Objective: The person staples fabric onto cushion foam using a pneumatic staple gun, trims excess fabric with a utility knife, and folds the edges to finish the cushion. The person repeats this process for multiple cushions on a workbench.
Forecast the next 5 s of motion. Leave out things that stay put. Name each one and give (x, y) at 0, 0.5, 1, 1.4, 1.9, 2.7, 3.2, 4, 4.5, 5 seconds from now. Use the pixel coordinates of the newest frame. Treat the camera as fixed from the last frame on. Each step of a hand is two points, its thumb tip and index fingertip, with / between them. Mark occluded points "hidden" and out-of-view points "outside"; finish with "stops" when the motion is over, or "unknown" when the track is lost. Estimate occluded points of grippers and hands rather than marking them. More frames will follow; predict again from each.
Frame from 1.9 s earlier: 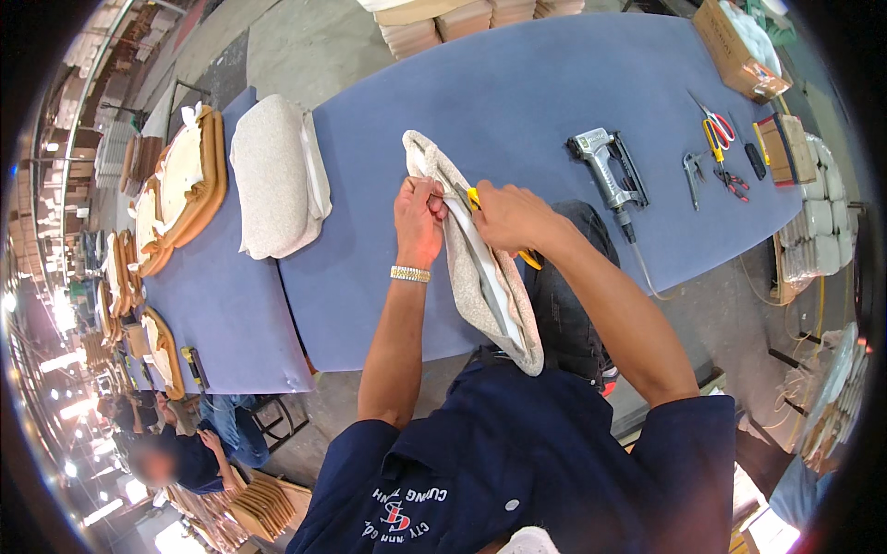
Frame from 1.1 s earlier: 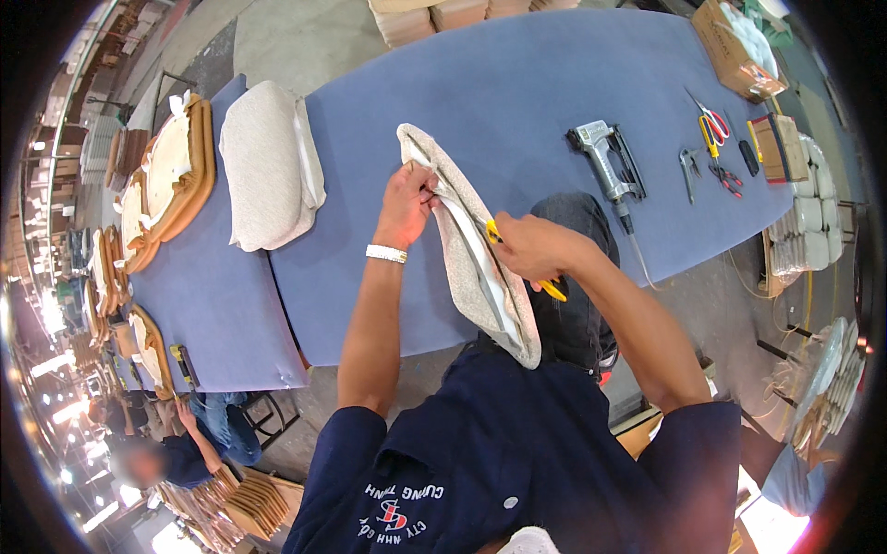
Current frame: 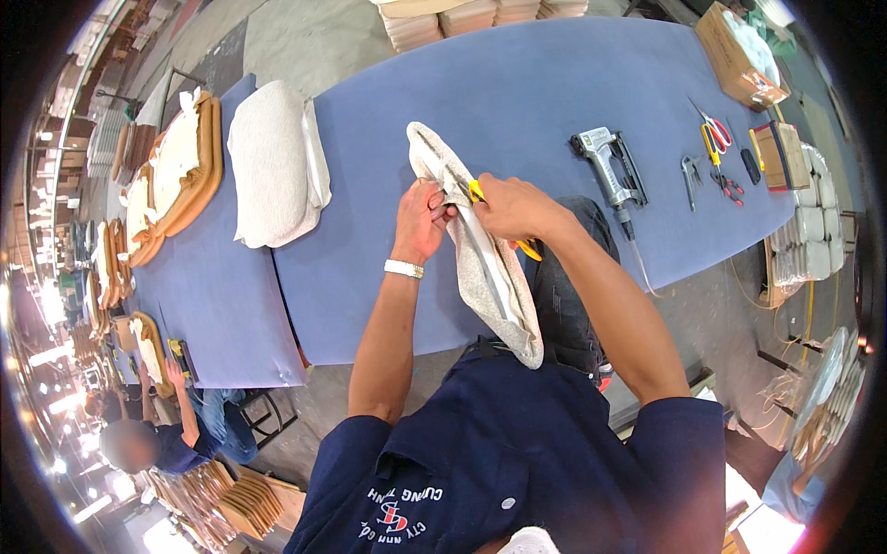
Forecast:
beige upholstered cushion: (480, 249) (479, 245) (475, 243) (475, 238) (473, 241) (468, 236) (472, 236) (471, 238) (479, 241) (479, 241)
yellow utility knife: (500, 217) (520, 240) (544, 292) (544, 293) (545, 319) (552, 364) (559, 362) (560, 396) (561, 384) (638, 231)
strip of beige fabric: hidden (446, 221) (492, 274) (480, 257) (474, 262) (477, 298) (487, 295) (479, 282) (422, 264) (420, 266)
left hand: (434, 181)/(428, 192) (410, 200)/(407, 217) (487, 230)/(467, 275) (480, 234)/(477, 256) (466, 233)/(472, 251) (468, 280)/(467, 316) (511, 288)/(491, 323) (496, 274)/(498, 310) (403, 245)/(424, 257) (444, 257)/(466, 265)
right hand: (484, 209)/(494, 202) (501, 231)/(510, 227) (522, 277)/(538, 277) (523, 283)/(536, 275) (524, 311)/(538, 299) (534, 350)/(550, 341) (539, 347)/(554, 339) (540, 384)/(556, 374) (549, 380)/(562, 369) (656, 213)/(660, 205)

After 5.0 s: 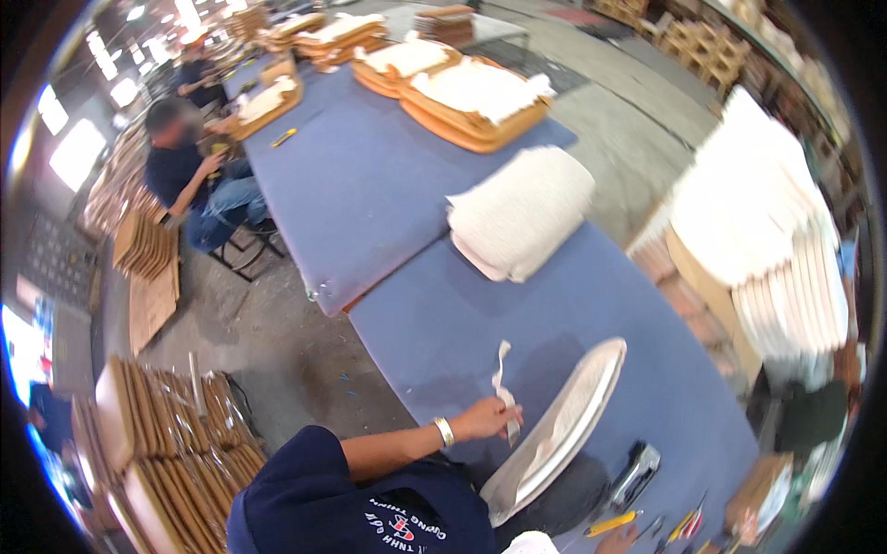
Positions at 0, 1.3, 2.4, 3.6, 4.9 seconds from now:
beige upholstered cushion: (561, 432) (500, 409) outside outside outside
strip of beige fabric: (504, 391) hidden outside outside outside
left hand: (525, 409)/(521, 425) (486, 387)/(498, 398) outside outside outside
right hand: (621, 525)/(626, 523) (510, 447)/(515, 436) outside outside outside

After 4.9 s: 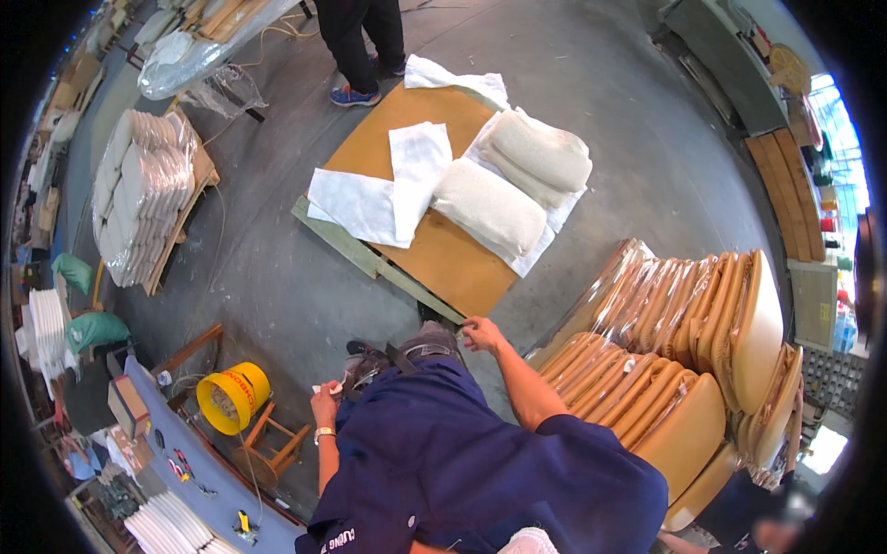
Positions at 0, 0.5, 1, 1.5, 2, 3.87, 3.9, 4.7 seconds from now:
strip of beige fabric: (327, 388) (332, 386) (305, 446) (244, 377) hidden hidden hidden hidden
left hand: (325, 383)/(334, 382) (336, 384)/(352, 384) (306, 455)/(314, 454) (296, 478)/(299, 473) (378, 462)/(379, 454) outside outside (443, 508)/(440, 501)
right hand: (464, 330)/(462, 324) (369, 331)/(362, 322) (304, 437)/(315, 435) (245, 379)/(246, 377) (248, 422)/(249, 417) outside outside outside

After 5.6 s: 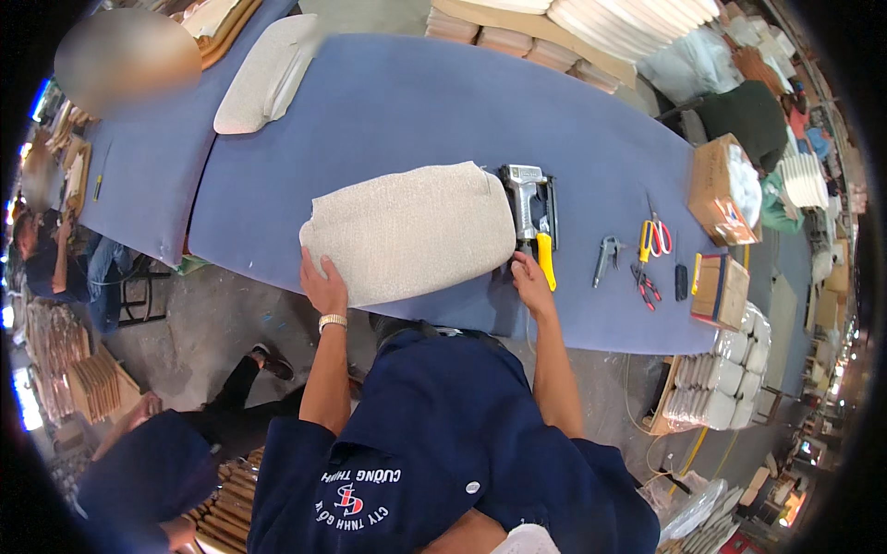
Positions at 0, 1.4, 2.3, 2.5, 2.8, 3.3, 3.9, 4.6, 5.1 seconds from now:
beige upholstered cushion: (409, 233) (410, 188) (462, 172) (501, 108) (437, 127) (389, 136) (337, 153) (358, 164) (374, 220)
left hand: (326, 256)/(302, 247) (435, 233)/(413, 182) (450, 172)/(439, 137) (366, 115)/(366, 63) (343, 58)/(364, 62) (295, 15)/(339, 76) (239, 48)/(301, 105) (425, 61)/(429, 28) (394, 158)/(386, 204)
right hand: (513, 259)/(513, 249) (503, 166)/(487, 177) (500, 154)/(481, 165) (482, 166)/(481, 85) (375, 175)/(391, 91) (393, 194)/(393, 129) (355, 199)/(352, 174) (462, 84)/(464, 78) (501, 33)/(500, 41)

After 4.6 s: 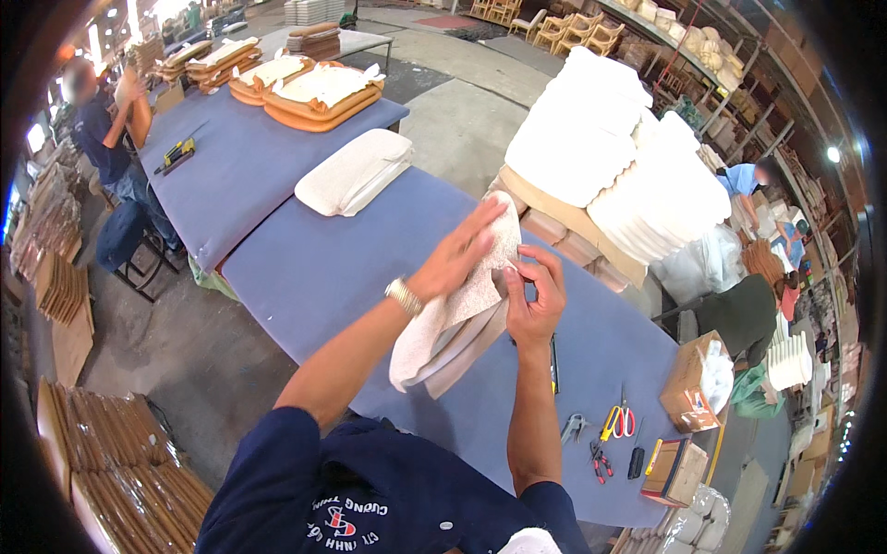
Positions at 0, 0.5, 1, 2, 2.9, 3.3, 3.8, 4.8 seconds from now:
beige upholstered cushion: (457, 298) (456, 326) (462, 367) (435, 342) (440, 329) (436, 325) (448, 340) (456, 351)
silver pneumatic staple gun: (553, 366) (553, 366) (553, 366) (553, 366) (553, 366) (553, 366) (553, 366) (516, 269)
left hand: (492, 242)/(502, 216) (442, 300)/(418, 329) (463, 338)/(458, 353) (463, 255)/(460, 272) (454, 251)/(470, 273) (458, 255)/(468, 277) (471, 274)/(474, 260) (482, 291)/(472, 253)
right hand: (508, 268)/(512, 264) (546, 238)/(543, 243) (502, 267)/(499, 273) (461, 260)/(455, 267) (470, 272)/(466, 280) (465, 272)/(460, 281) (494, 316)/(499, 313) (517, 285)/(507, 256)

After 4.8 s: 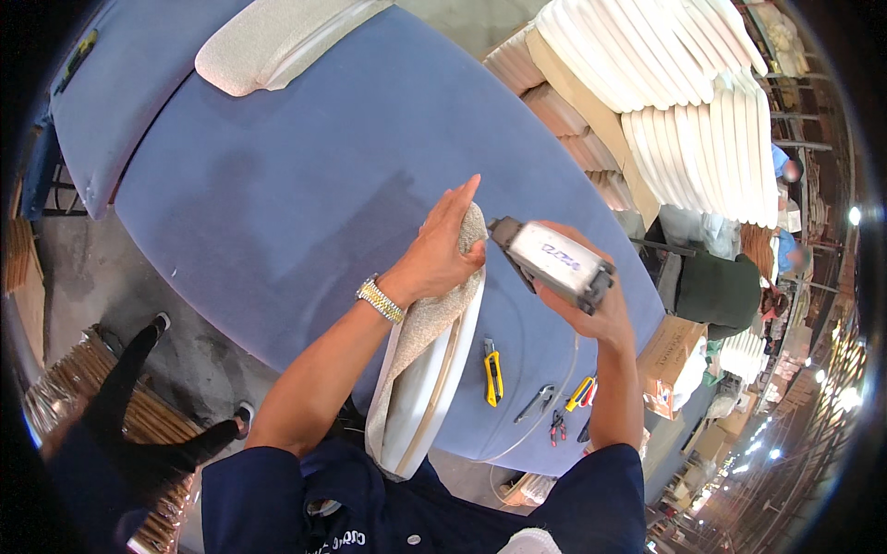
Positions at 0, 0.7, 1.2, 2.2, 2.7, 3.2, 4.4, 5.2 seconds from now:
beige upholstered cushion: (427, 346) (427, 344) (428, 344) (441, 343) (444, 347) (442, 349) (485, 441) (365, 380)
silver pneumatic staple gun: (552, 263) (530, 258) (529, 238) (519, 250) (514, 240) (514, 239) (539, 363) (539, 363)
left hand: (478, 250)/(473, 179) (488, 260)/(482, 181) (483, 261)/(480, 180) (496, 203)/(480, 215) (486, 212)/(487, 211) (487, 203)/(486, 206) (445, 463)/(436, 372) (365, 417)/(317, 313)
right hand: (544, 288)/(542, 229) (540, 288)/(508, 219) (543, 279)/(511, 221) (533, 288)/(497, 214) (530, 279)/(495, 207) (527, 270)/(497, 210) (628, 376)/(647, 349) (498, 205)/(416, 185)

